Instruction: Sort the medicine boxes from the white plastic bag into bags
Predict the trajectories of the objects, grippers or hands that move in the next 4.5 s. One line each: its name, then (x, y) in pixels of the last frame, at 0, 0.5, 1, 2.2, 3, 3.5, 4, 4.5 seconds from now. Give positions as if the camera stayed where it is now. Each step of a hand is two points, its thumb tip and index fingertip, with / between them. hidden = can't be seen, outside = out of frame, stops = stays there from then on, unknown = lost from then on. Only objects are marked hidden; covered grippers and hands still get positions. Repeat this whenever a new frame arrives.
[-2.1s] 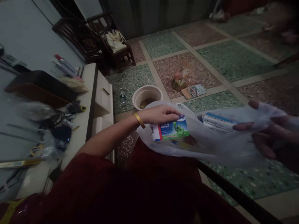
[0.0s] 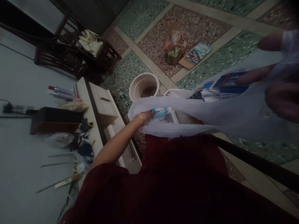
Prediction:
white plastic bag: hidden hidden (206, 129) hidden (209, 128) (208, 129) (207, 129) (196, 130)
light blue medicine box with cloud picture: hidden (167, 117) (146, 110) (145, 112) (139, 111) (140, 111) (140, 112) (126, 99)
green and blue medicine box: hidden hidden (225, 92) hidden (226, 92) (226, 92) (226, 92) (218, 91)

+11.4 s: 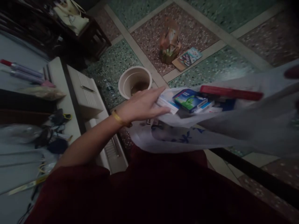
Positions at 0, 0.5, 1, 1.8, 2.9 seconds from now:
white plastic bag: hidden hidden hidden (204, 117) (191, 131)
small white pill bottle: hidden (170, 94) (210, 57) hidden hidden
left hand: (171, 105)/(170, 89) (178, 102)/(175, 91) (198, 64)/(203, 67) (221, 39)/(217, 45) (232, 87)/(226, 86)

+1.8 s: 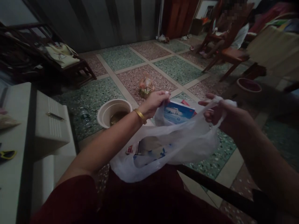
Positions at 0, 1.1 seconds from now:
white plastic bag: (171, 142) (165, 155)
left hand: (170, 97)/(169, 99) (182, 121)/(180, 120)

